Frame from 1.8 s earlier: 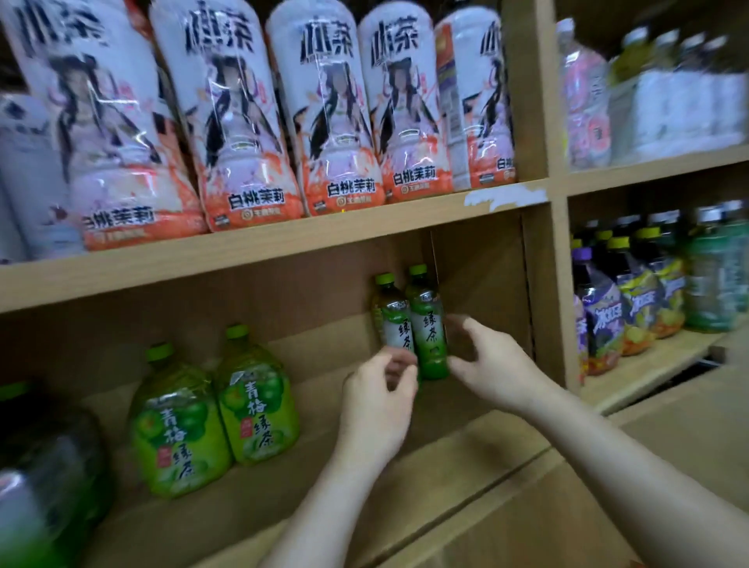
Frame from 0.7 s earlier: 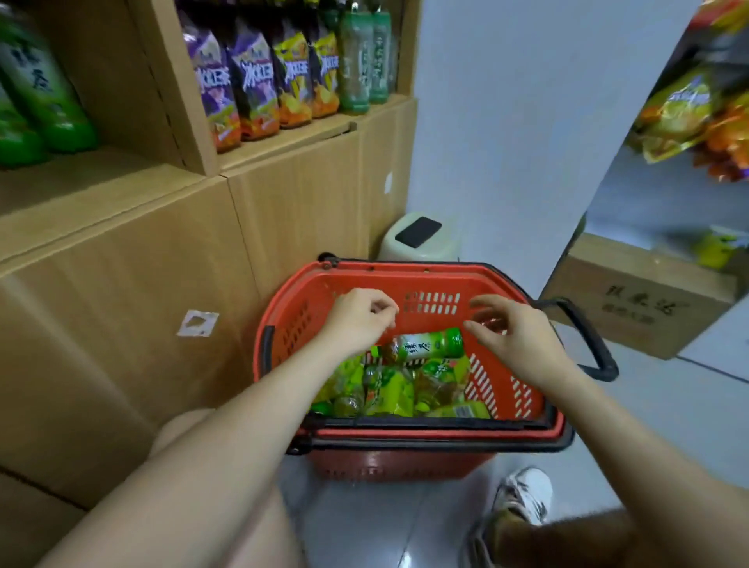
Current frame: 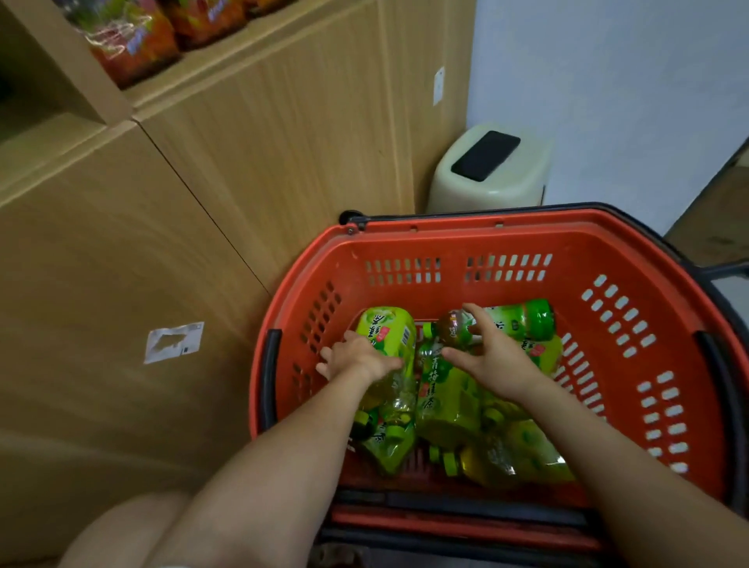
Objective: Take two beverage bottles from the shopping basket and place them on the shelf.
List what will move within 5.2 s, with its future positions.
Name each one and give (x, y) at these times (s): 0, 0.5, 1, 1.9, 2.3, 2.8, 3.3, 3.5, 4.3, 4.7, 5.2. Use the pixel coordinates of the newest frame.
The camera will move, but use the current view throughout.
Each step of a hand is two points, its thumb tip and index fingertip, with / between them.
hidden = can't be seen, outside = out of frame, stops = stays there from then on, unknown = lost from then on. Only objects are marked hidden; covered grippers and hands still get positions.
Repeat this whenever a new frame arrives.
large green plum tea bottle: (384, 345) (444, 357) (524, 326) (510, 352) (515, 350) (502, 328) outside outside outside outside outside
large green plum tea bottle: (448, 401) (448, 401) (453, 404) (449, 412) (447, 419) (340, 349) hidden hidden outside outside outside
left hand: (403, 360)/(350, 339) (442, 394)/(443, 295) (464, 382)/(423, 363) (482, 390)/(428, 369) (481, 401)/(434, 374) (352, 380)/(311, 290) unknown
right hand: (438, 354)/(461, 301) (454, 408)/(449, 300) (514, 358)/(566, 304) (509, 381)/(546, 321) (516, 376)/(554, 322) (491, 354)/(533, 292) outside outside outside unknown

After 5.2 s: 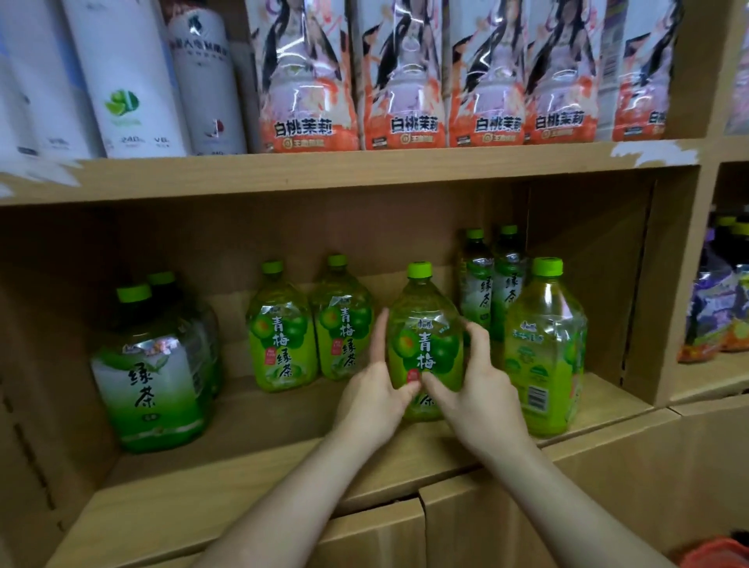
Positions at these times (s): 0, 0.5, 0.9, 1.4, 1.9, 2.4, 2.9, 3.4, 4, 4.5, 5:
large green plum tea bottle: (544, 351) (544, 351) (544, 351) (536, 350) (458, 359) (285, 354) (281, 345) stops
large green plum tea bottle: (424, 345) (403, 313) (393, 304) (409, 296) stops
left hand: (426, 381)/(385, 305) (381, 347)/(360, 292) (383, 366)/(392, 318) (412, 363)/(409, 314) (486, 390)/(430, 302) (299, 381)/(247, 318) (283, 373)/(237, 310) (687, 514)/(735, 517) outside outside outside
right hand: (428, 370)/(464, 317) (407, 348)/(439, 292) (402, 354)/(415, 293) (502, 354)/(572, 277) (478, 360)/(499, 298) (386, 432)/(395, 350) (460, 438)/(448, 395) outside outside outside outside

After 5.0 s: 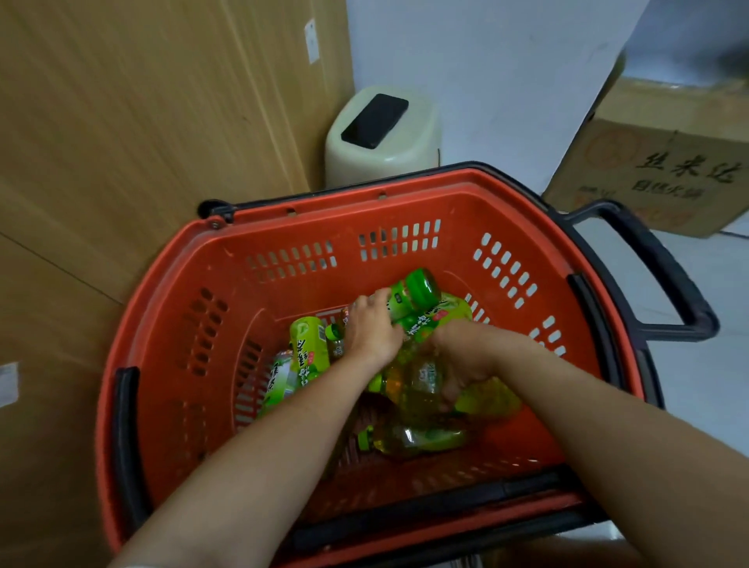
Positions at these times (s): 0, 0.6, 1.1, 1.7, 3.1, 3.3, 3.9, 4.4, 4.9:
small green tea bottle with white label: (398, 302) (375, 308) (286, 315) hidden hidden hidden hidden hidden hidden
large green plum tea bottle: (427, 381) (446, 309) (444, 312) hidden hidden hidden hidden hidden hidden
left hand: (401, 327)/(388, 294) (368, 336)/(358, 297) (269, 353)/(252, 273) unknown
right hand: (442, 414)/(423, 364) (425, 316)/(447, 270) (423, 331)/(438, 272) unknown

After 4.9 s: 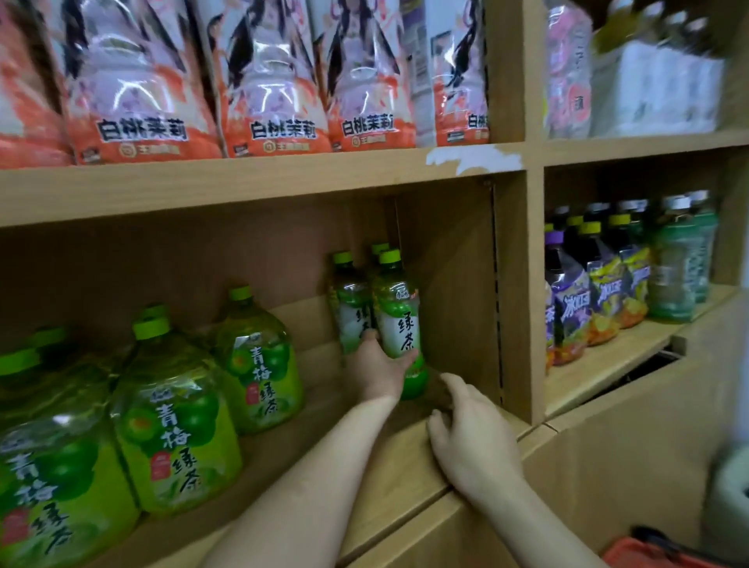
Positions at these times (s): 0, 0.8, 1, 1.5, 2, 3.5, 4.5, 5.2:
small green tea bottle with white label: (399, 322) (419, 309) stops
small green plum tea bottle: outside outside outside outside outside (402, 352) stops
large green plum tea bottle: outside outside outside outside outside (475, 403) (314, 393) (283, 376)
left hand: (418, 352)/(388, 343) (570, 451)/(607, 457) outside outside outside (424, 302)/(365, 282) (317, 416)/(292, 327) (281, 408)/(279, 326)
right hand: (432, 403)/(438, 365) (650, 531)/(630, 506) outside outside outside (432, 415)/(516, 330) (295, 456)/(348, 339) (397, 403)/(438, 349)

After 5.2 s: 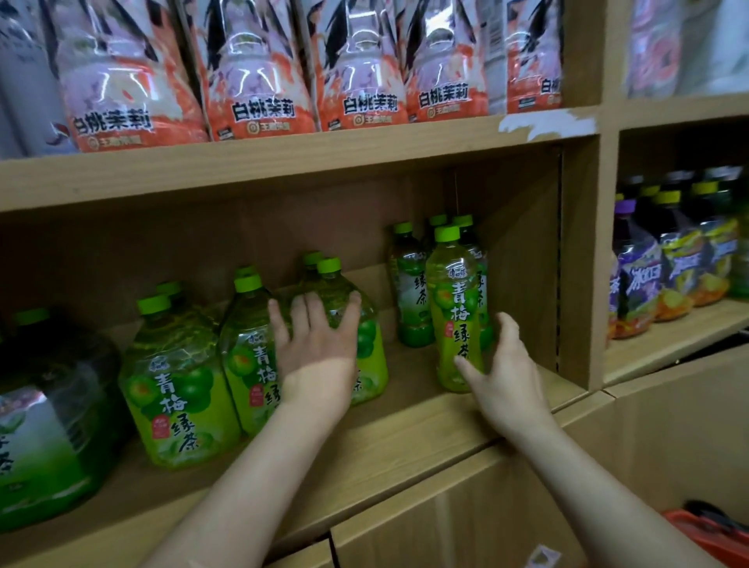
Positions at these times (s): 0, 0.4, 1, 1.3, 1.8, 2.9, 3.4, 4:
small green plum tea bottle: (455, 310) (456, 306) (432, 293) (433, 290) (421, 254) stops
left hand: (350, 356)/(348, 285) (463, 333)/(432, 314) (446, 314)/(420, 316) (454, 320)/(420, 292) outside outside outside outside
right hand: (454, 358)/(494, 312) (463, 366)/(483, 326) (479, 368)/(495, 322) (525, 374)/(524, 338) outside outside outside outside

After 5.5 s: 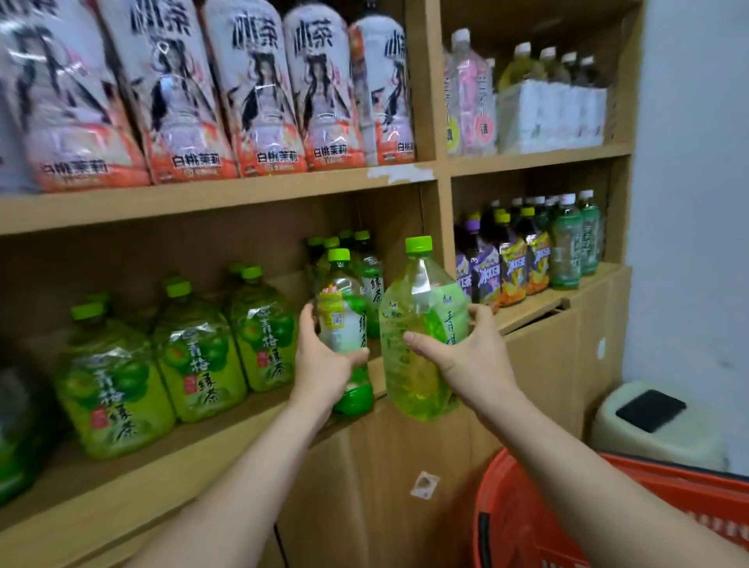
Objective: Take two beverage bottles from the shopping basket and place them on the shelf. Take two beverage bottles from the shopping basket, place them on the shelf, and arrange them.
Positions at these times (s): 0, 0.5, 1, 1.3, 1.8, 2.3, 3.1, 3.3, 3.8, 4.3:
small green tea bottle with white label: (345, 334) (342, 313) (338, 307) stops
large tea bottle with pale green label: (424, 334) (410, 318) (404, 308) (397, 312) stops
large green plum tea bottle: outside outside outside outside outside outside outside outside outside (590, 515)
left hand: (375, 354)/(315, 298) (360, 339)/(321, 308) (408, 346)/(405, 303) (426, 356)/(425, 323) (615, 523)/(618, 504) outside outside outside outside (557, 557)/(558, 476)
right hand: (404, 340)/(452, 310) (379, 331)/(439, 304) (396, 368)/(441, 305) (508, 405)/(514, 356) outside/(686, 549) outside outside outside outside outside/(702, 539)

